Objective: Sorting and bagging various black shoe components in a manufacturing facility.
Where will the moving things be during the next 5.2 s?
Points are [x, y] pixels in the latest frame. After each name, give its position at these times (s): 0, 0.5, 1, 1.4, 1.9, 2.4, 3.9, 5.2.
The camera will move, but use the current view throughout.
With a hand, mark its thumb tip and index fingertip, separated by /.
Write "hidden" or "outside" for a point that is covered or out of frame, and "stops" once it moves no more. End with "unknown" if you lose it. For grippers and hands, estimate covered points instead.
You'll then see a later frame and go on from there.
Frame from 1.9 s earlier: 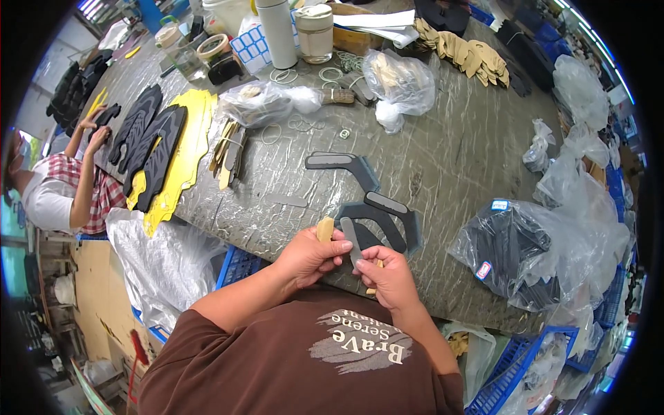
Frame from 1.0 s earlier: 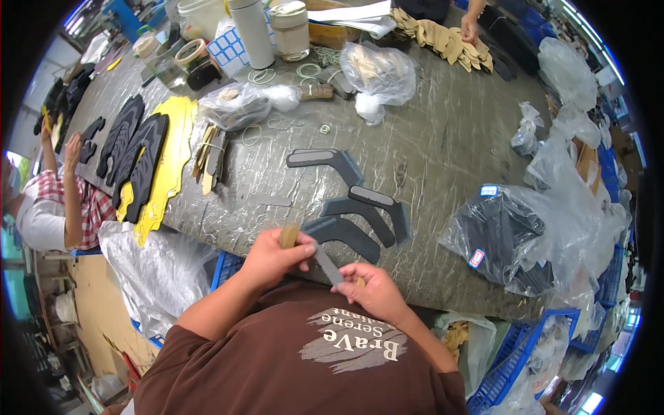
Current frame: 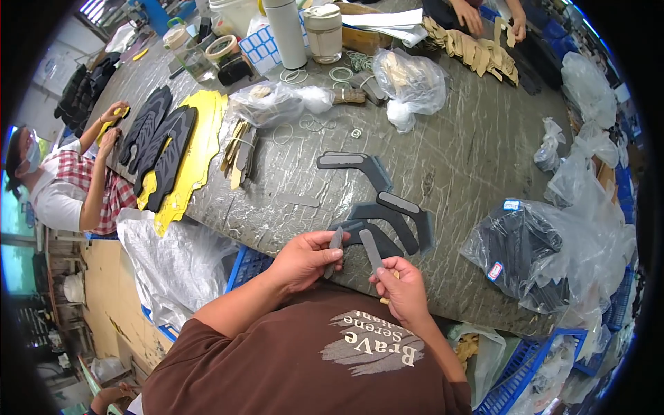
grey rounded strip: [371, 252] [370, 253] [370, 253] [369, 256] [325, 196] [297, 176] stops
grey rounded adhesive strip: [334, 251] [340, 253] [342, 250] [342, 249] [311, 234] [305, 236] [384, 259] [395, 287]
tan backing paper scraps: [392, 282] [383, 299] [382, 298] [383, 296] hidden hidden hidden hidden
left hand: [339, 252]/[349, 240] [350, 250]/[350, 246] [346, 240]/[347, 239] [345, 240]/[343, 240] [312, 229]/[304, 222] [306, 231]/[297, 222] [377, 272]/[393, 245] [368, 280]/[375, 275]
right hand: [378, 270]/[376, 267] [375, 271]/[377, 269] [375, 271]/[377, 270] [375, 272]/[378, 272] [345, 211]/[344, 206] [317, 182]/[319, 175] [389, 267]/[388, 267] [393, 269]/[393, 267]

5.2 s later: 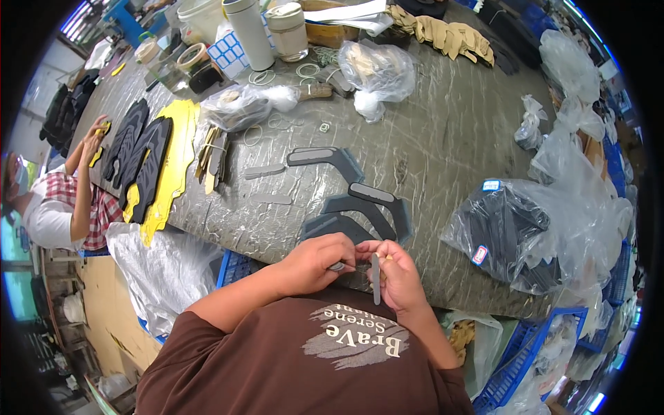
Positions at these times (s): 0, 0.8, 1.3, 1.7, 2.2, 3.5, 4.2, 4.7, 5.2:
grey rounded adhesive strip: [376, 278] [345, 239] [356, 243] [356, 244] [353, 242] [329, 181] [340, 158] stops
grey rounded strip: [271, 198] [271, 198] [271, 198] [271, 198] [271, 198] hidden [274, 199] [262, 199] [367, 252]
black angled shoe component: [340, 225] [340, 225] [340, 225] [349, 234] [348, 233] [313, 181] [320, 156] stops
black angled shoe component: hidden hidden hidden hidden hidden [340, 253] [347, 244] [349, 245] [354, 247]
left hand: [347, 273]/[353, 267] [320, 237]/[318, 237] [334, 235]/[334, 231] [334, 235]/[333, 232] [335, 234]/[332, 230] [303, 180]/[302, 176] [261, 208]/[258, 197] [257, 200]/[254, 197] [346, 244]/[346, 239]
right hand: [373, 260]/[372, 258] [377, 274]/[376, 266] [372, 275]/[371, 263] [374, 276]/[372, 263] [375, 279]/[367, 259] [358, 279]/[366, 262] [370, 262]/[373, 247] [380, 270]/[383, 261] [380, 284]/[381, 274]

